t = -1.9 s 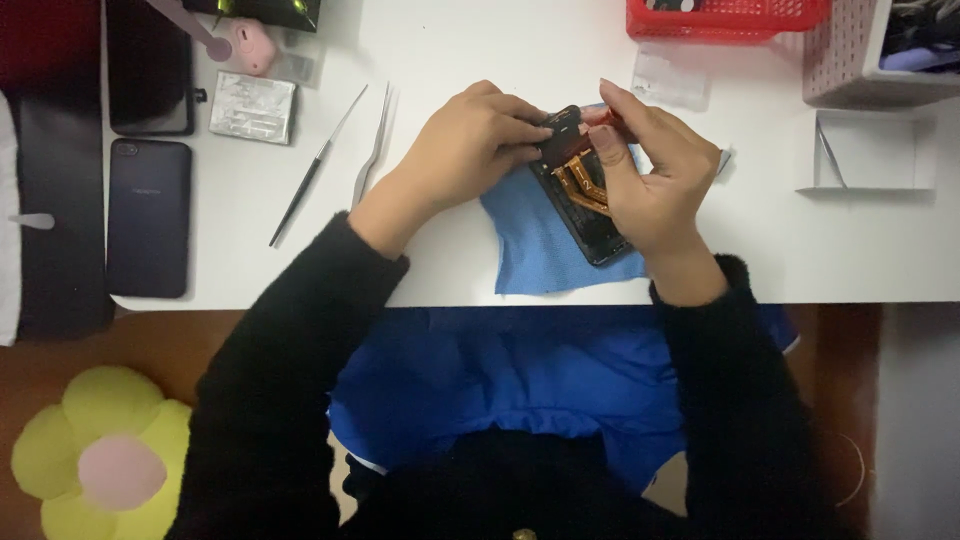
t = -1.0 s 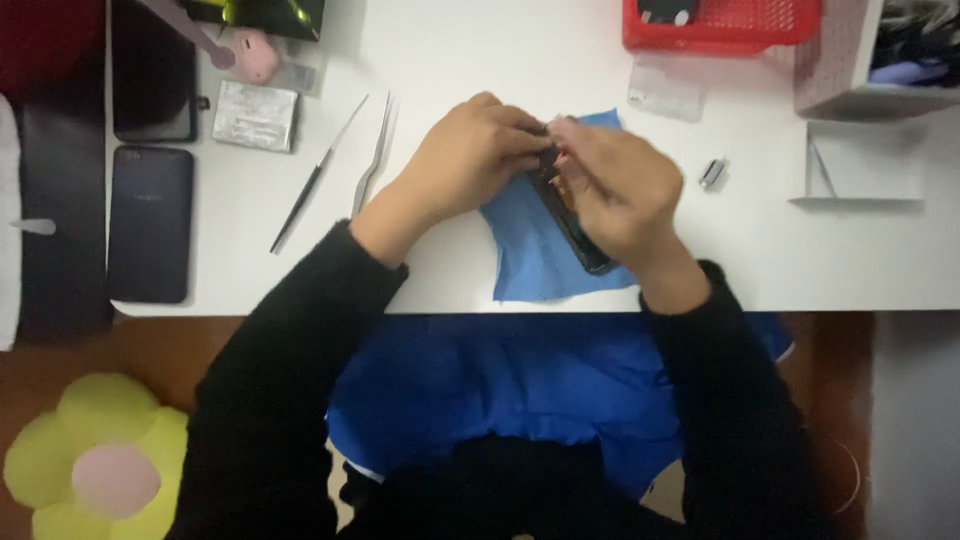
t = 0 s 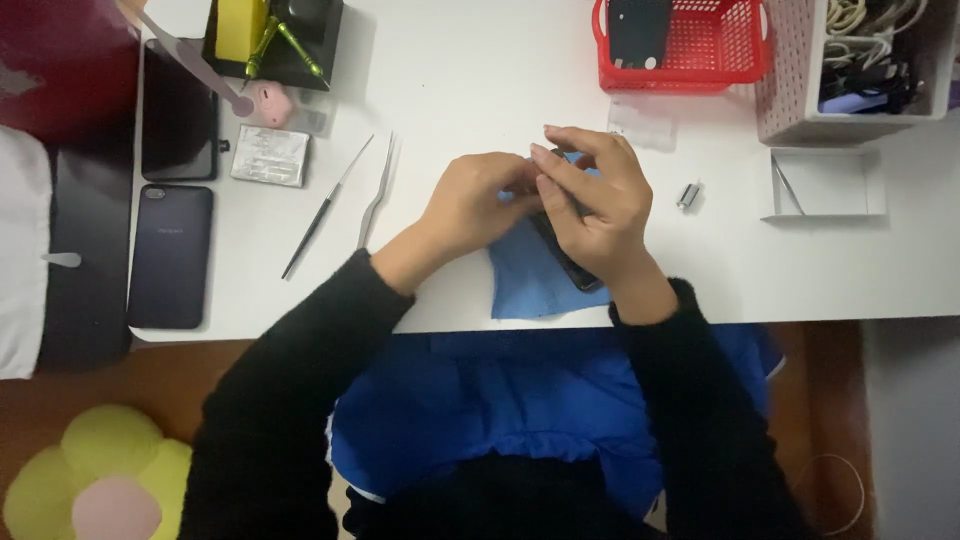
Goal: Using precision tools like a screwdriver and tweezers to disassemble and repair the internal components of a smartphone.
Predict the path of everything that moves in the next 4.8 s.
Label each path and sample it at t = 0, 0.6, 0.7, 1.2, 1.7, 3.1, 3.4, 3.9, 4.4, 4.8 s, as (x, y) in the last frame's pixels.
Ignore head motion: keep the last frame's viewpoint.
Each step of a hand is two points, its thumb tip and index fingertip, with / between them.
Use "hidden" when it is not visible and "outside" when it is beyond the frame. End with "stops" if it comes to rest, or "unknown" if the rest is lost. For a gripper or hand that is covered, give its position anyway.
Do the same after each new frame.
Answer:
left hand: (543, 200)/(542, 185) (539, 202)/(541, 187) (543, 198)/(543, 179) (549, 210)/(553, 181) (552, 214)/(559, 172) (549, 208)/(563, 189) (556, 213)/(568, 162) (549, 208)/(566, 179) (555, 203)/(572, 187) (548, 203)/(541, 183)
right hand: (543, 168)/(529, 148) (549, 175)/(533, 158) (543, 180)/(528, 165) (548, 178)/(541, 157) (555, 178)/(548, 163) (550, 172)/(541, 156) (551, 170)/(539, 151) (554, 168)/(540, 145) (552, 170)/(535, 151) (550, 169)/(533, 151)

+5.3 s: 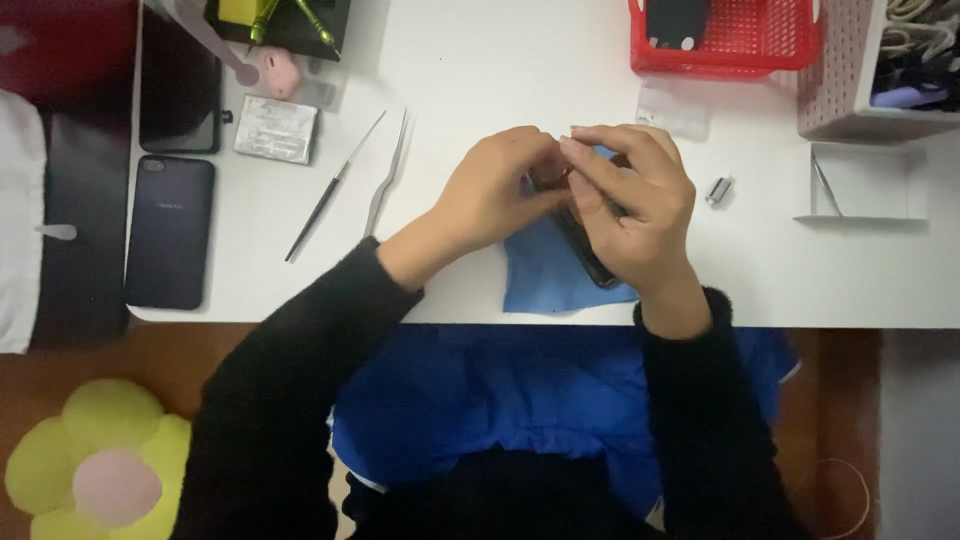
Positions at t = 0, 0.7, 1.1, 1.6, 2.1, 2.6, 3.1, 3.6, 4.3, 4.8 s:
red precision screwdriver: (566, 170) (564, 172) (564, 170) (572, 163) (569, 166) (559, 131) (527, 85) (536, 106) (524, 106) (529, 141)
small silver metal block: (720, 189) (720, 189) (720, 189) (720, 189) (720, 189) (712, 191) (707, 193) (657, 184) (570, 169) (587, 167)
left hand: (569, 197)/(562, 175) (567, 200)/(582, 188) (561, 202)/(583, 183) (571, 193)/(591, 176) (571, 198)/(567, 177) (568, 169)/(574, 156) (529, 113)/(530, 121) (535, 128)/(533, 133) (545, 132)/(523, 144) (571, 184)/(524, 180)
right hand: (576, 165)/(560, 139) (576, 166)/(559, 143) (577, 165)/(557, 140) (584, 158)/(563, 135) (577, 159)/(563, 136) (638, 149)/(632, 121) (692, 196)/(705, 178) (566, 200)/(547, 185) (583, 181)/(580, 160) (589, 181)/(599, 159)

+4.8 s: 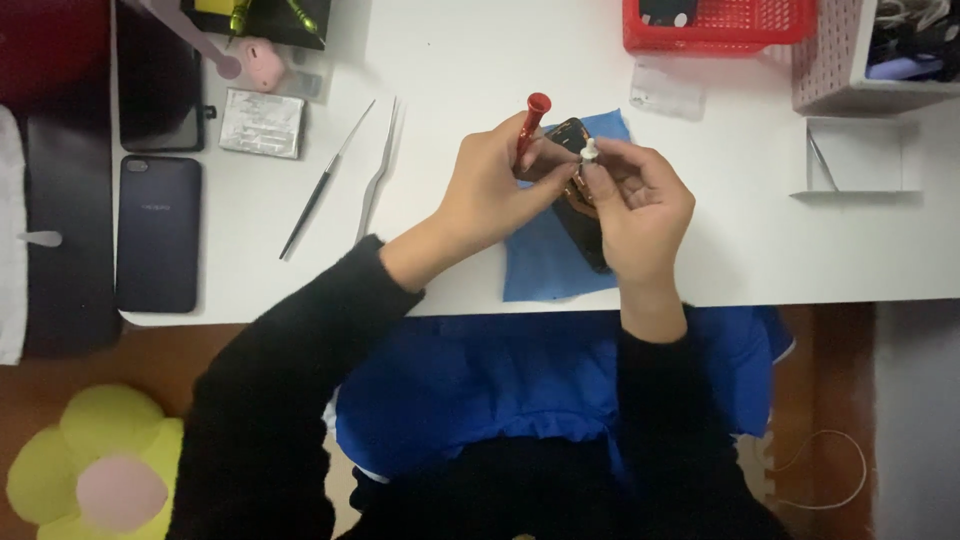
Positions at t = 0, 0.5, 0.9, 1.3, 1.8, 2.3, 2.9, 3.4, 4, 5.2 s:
red precision screwdriver: (528, 127) (533, 146) (528, 140) (628, 88) (580, 60) (514, 77) (561, 67) (675, 186) (697, 187) (680, 191)
small silver metal block: (588, 152) (589, 156) (696, 146) (777, 147) (764, 149) (718, 168) (761, 167) stops
left hand: (572, 170)/(525, 167) (571, 179)/(546, 184) (559, 156)/(531, 170) (620, 97)/(608, 102) (616, 74)/(575, 79) (540, 81)/(499, 114) (551, 92)/(565, 100) (671, 236)/(668, 199) (594, 274)/(620, 191) (594, 274)/(618, 193)
right hand: (589, 166)/(599, 143) (587, 163)/(591, 149) (679, 144)/(700, 132) (753, 145)/(775, 135) (733, 149)/(750, 124) (692, 162)/(696, 141) (735, 148)/(748, 122) (673, 186)/(673, 181) (724, 161)/(717, 156) (657, 194)/(708, 159)

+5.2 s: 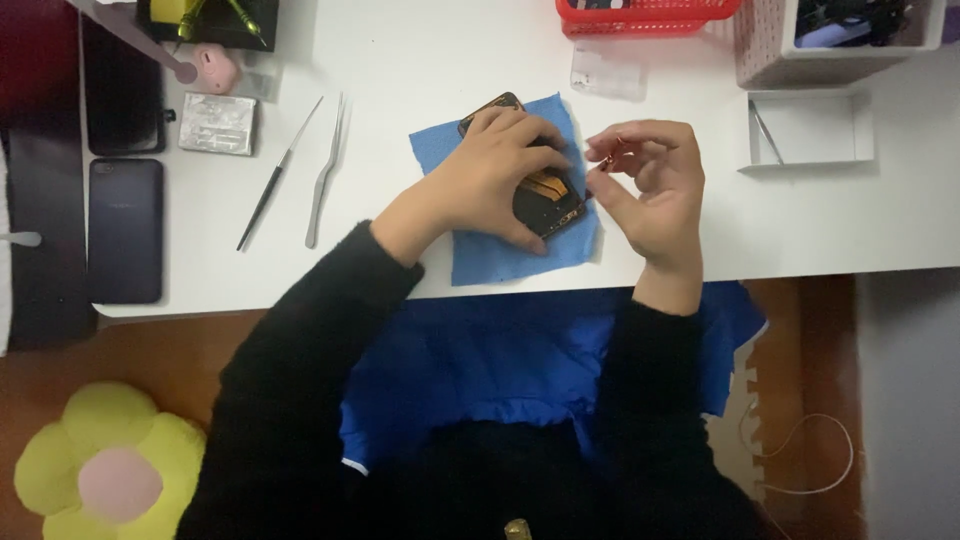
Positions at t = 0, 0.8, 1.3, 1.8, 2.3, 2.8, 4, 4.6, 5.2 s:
right hand: (587, 169)/(628, 132) (604, 159)/(624, 144) (607, 154)/(624, 140) (608, 155)/(619, 141) (627, 149)/(628, 143) (621, 153)/(627, 148) (593, 162)/(624, 135) (598, 152)/(627, 124) (598, 154)/(624, 120)

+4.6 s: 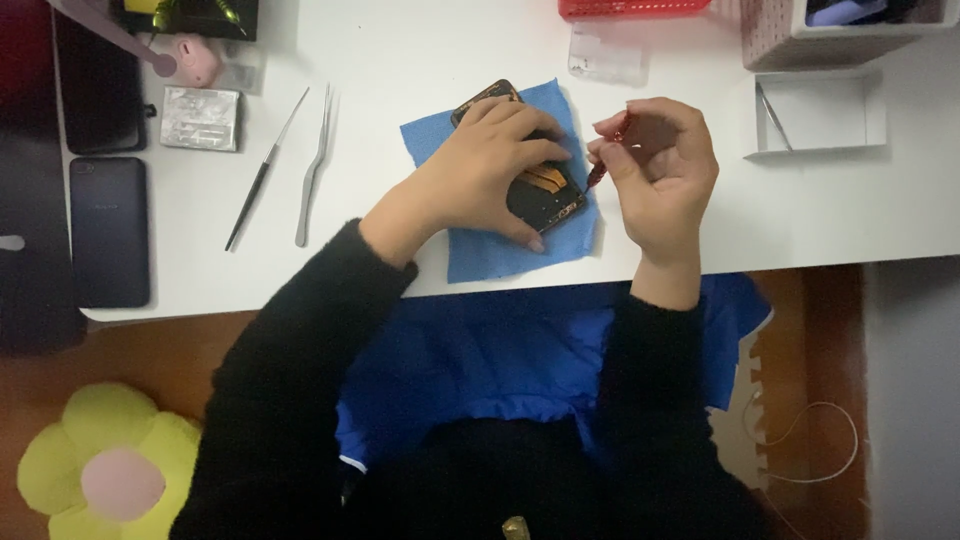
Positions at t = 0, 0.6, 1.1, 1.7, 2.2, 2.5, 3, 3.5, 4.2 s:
red precision screwdriver: (606, 154) (606, 152) (604, 144) (603, 141) (612, 138) (622, 134) (645, 129) (662, 128) (653, 127)
left hand: (536, 258)/(567, 161) (541, 253)/(566, 161) (538, 255)/(566, 161) (536, 251)/(560, 162) (540, 254)/(566, 162) (542, 256)/(570, 160) (568, 185)/(566, 192) (588, 181)/(572, 189) (580, 187)/(570, 188)
right hand: (598, 141)/(630, 112) (599, 144)/(627, 107) (587, 152)/(619, 107) (594, 143)/(625, 99) (607, 137)/(633, 97) (620, 132)/(650, 93) (648, 121)/(683, 85) (673, 112)/(704, 82) (663, 115)/(697, 80)

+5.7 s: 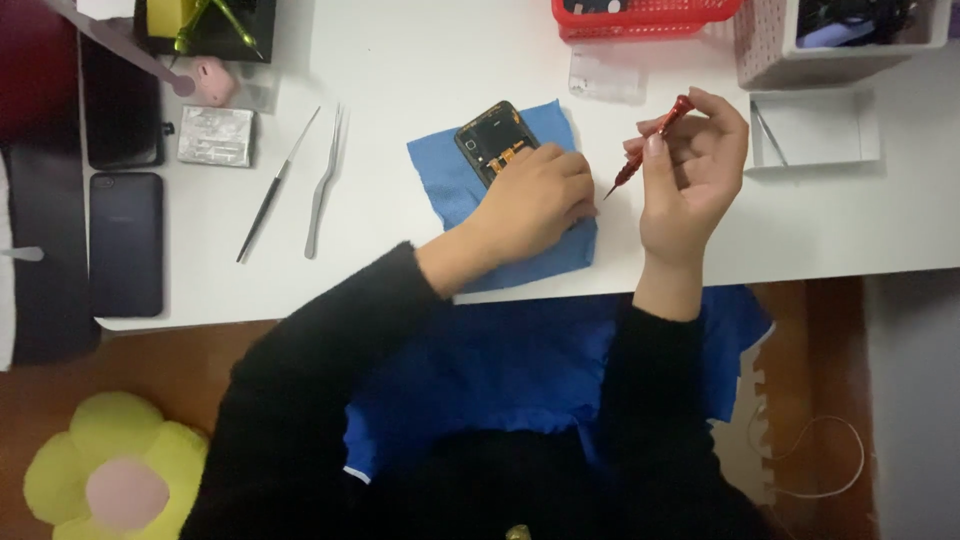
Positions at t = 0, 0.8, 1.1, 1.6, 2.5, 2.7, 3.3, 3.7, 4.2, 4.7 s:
red precision screwdriver: (648, 144) (631, 158) (639, 156) (659, 151) (671, 150) (649, 169) (583, 250) (628, 218) (623, 211) (622, 181)
left hand: (595, 205)/(577, 201) (578, 232)/(581, 222) (591, 217)/(576, 217) (580, 208)/(583, 214) (586, 78)/(576, 74) (566, 163)/(565, 128) (566, 172)/(558, 120) (564, 168)/(561, 131) (597, 230)/(608, 214) (571, 186)/(563, 127)
right hand: (656, 131)/(686, 99) (636, 142)/(658, 107) (642, 142)/(667, 106) (678, 129)/(699, 99) (688, 129)/(714, 100) (644, 143)/(686, 117) (592, 159)/(589, 139) (730, 146)/(716, 132) (689, 190)/(708, 149) (646, 152)/(645, 127)

